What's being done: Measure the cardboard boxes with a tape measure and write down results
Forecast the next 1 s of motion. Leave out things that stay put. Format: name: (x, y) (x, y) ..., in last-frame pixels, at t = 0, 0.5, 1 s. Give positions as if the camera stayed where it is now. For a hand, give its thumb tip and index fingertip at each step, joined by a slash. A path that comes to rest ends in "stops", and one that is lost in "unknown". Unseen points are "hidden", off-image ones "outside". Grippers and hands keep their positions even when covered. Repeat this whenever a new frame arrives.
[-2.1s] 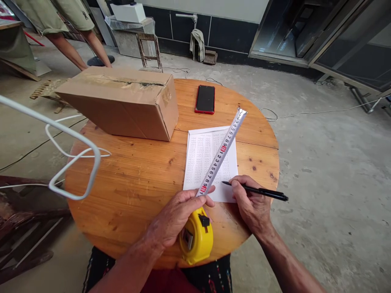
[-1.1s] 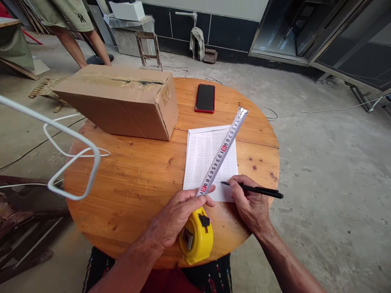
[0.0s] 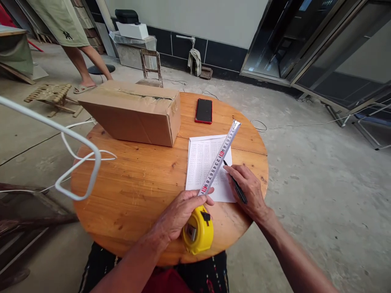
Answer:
yellow tape measure: (199, 230) (196, 229) (171, 246)
black pen: (236, 184) (221, 178) (221, 178)
left hand: (208, 196)/(213, 204) (205, 196)/(210, 204) (182, 204)/(187, 213)
right hand: (231, 176)/(222, 167) (236, 176)/(224, 166) (238, 173)/(227, 165)

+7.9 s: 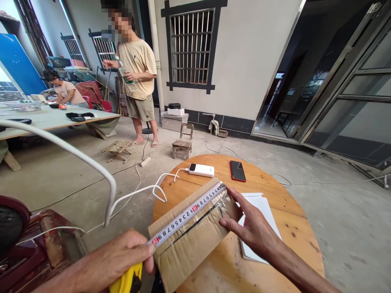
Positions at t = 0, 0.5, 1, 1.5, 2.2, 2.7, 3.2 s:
yellow tape measure: (127, 279) (118, 285) outside outside outside outside outside
cardboard box: (194, 232) (193, 232) (196, 220) (189, 204) (187, 203) stops
right hand: (224, 218)/(226, 188) (223, 218)/(226, 186) (225, 220)/(222, 195) (206, 205)/(201, 189) (202, 183)/(200, 181) (201, 182)/(200, 180) (200, 179)/(199, 181)

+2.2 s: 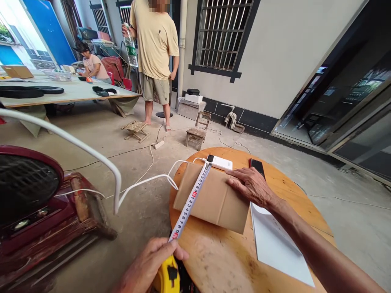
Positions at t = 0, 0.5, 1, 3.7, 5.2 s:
yellow tape measure: (167, 276) (181, 282) (191, 280) outside outside
black pen: (301, 253) (301, 253) (301, 253) (301, 253) (368, 287)
cardboard box: (213, 196) (213, 196) (213, 195) (206, 174) (206, 174)
left hand: (178, 237)/(182, 255) (180, 246)/(186, 256) (189, 242)/(196, 253) (269, 270)/(267, 276) (295, 267)/(297, 284)
right hand: (229, 179)/(224, 176) (228, 177)/(224, 175) (227, 174)/(223, 175) (305, 279)/(287, 268) (348, 271)/(338, 268)

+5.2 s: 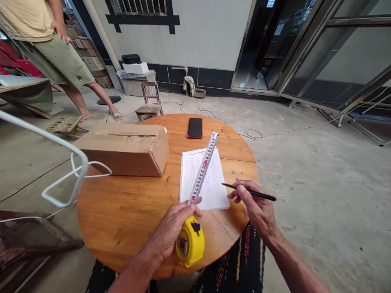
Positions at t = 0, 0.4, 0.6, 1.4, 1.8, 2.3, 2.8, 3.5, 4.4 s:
yellow tape measure: (191, 242) (189, 242) (199, 240) (196, 237) stops
black pen: (250, 192) (235, 199) (235, 201) (235, 195) (234, 194) (237, 196) stops
left hand: (196, 204)/(200, 216) (196, 204)/(200, 216) (203, 204)/(209, 217) (203, 201)/(208, 213) stops
right hand: (237, 186)/(233, 188) (225, 196)/(220, 191) (225, 198)/(221, 195) (220, 192)/(217, 194) stops

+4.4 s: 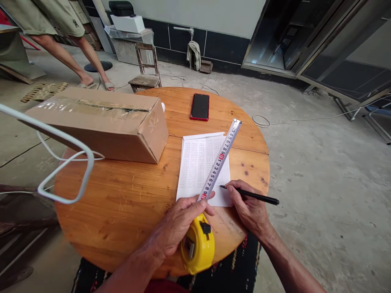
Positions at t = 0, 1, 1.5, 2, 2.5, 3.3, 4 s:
right hand: (230, 188)/(225, 190) (234, 187)/(230, 190) (232, 187)/(228, 190) (233, 187)/(229, 190) (236, 186)/(232, 190) (233, 186)/(230, 190) (240, 183)/(237, 176)

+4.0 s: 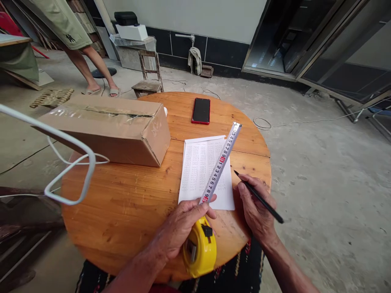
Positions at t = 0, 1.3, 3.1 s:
yellow tape measure: (200, 247) (150, 271) hidden
black pen: (259, 197) (222, 184) (222, 184)
left hand: (209, 203)/(215, 217) (164, 217)/(174, 223) unknown
right hand: (241, 186)/(238, 179) (236, 181)/(226, 172) unknown

